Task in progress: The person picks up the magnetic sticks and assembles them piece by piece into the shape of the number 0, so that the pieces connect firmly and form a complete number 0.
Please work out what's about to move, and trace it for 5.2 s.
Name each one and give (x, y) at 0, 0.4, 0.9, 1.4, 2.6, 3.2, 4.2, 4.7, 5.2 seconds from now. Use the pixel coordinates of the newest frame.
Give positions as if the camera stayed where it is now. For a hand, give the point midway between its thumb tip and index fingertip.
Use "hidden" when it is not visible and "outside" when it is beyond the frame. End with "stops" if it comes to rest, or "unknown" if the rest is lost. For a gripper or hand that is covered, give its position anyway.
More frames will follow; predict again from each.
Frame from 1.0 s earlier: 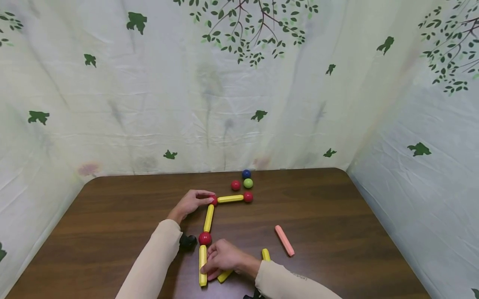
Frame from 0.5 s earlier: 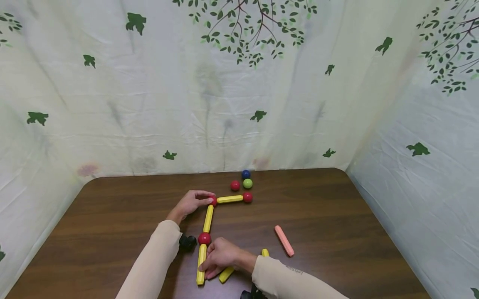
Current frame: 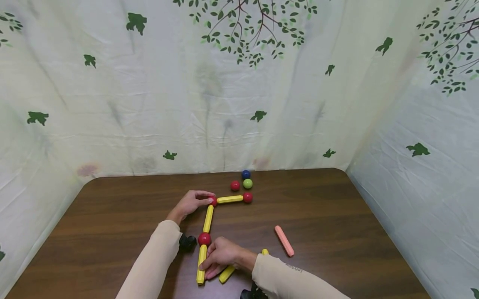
left hand: (207, 198) (207, 198) (207, 197) (207, 197) (207, 198) (207, 198) (207, 197) (200, 203) (200, 235)
right hand: (195, 265) (196, 265) (198, 265) (198, 264) (234, 193) (239, 183) stops

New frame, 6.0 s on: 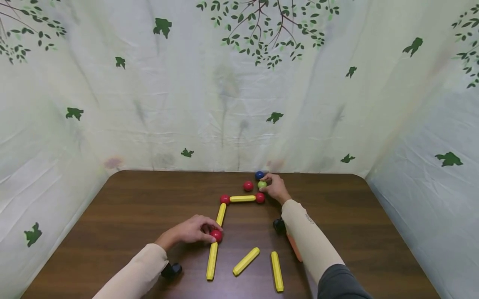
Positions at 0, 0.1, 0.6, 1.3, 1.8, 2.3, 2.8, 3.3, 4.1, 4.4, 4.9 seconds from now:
green magnetic ball: (262, 186) (262, 186) (262, 187) (250, 204) (222, 247) (203, 284) (203, 288) (206, 287) stops
right hand: (253, 186) (253, 186) (254, 186) (242, 206) (213, 249) (194, 285) (195, 292) (198, 290) (200, 290) (200, 290) (211, 274)

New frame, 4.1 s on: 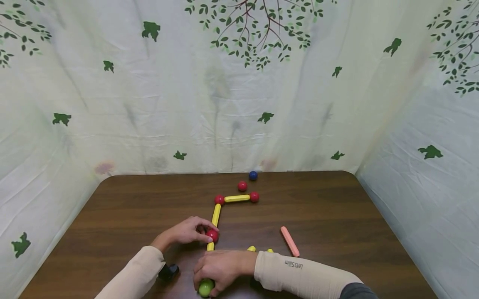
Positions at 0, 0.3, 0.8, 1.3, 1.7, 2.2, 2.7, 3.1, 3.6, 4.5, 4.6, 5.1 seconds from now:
yellow magnetic stick: (251, 249) (251, 249) (251, 249) (251, 249) (244, 260) (241, 260) (239, 270) (236, 284) (233, 287) stops
right hand: (197, 292) (197, 292) (208, 275) (227, 263) (235, 263) (233, 263) (231, 271) (227, 283) (223, 287) (222, 286) (222, 286) (222, 282)

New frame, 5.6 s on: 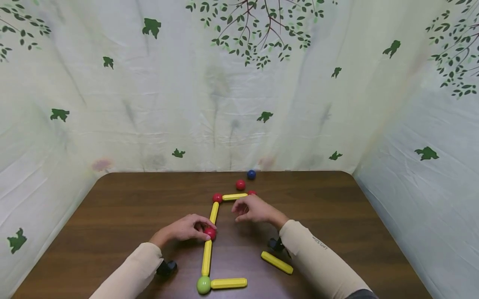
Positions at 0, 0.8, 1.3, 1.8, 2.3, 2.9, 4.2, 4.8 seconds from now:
red magnetic ball: (240, 185) (240, 185) (240, 184) (241, 185) (242, 184) (242, 184) (245, 184) (253, 196)
left hand: (206, 233) (207, 234) (207, 235) (203, 231) (196, 264) (199, 285) stops
right hand: (228, 217) (231, 185) (232, 186) (233, 185) (233, 185) (233, 185) (235, 182) (245, 196)

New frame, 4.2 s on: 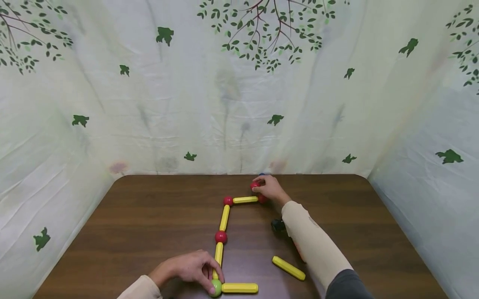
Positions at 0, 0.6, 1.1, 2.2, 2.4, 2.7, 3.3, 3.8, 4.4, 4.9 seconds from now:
red magnetic ball: (255, 187) (264, 199) (266, 250) (265, 286) stops
right hand: (245, 185) (255, 200) (257, 251) (257, 286) (256, 287) (256, 286) (266, 257) stops

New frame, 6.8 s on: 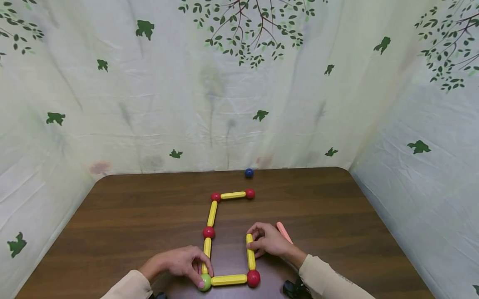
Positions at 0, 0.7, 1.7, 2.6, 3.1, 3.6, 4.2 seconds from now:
left hand: (201, 281) (201, 281) (201, 281) (202, 281) (202, 281) (203, 281) (209, 269)
right hand: (240, 240) (242, 240) (248, 214) (246, 172) (241, 173) stops

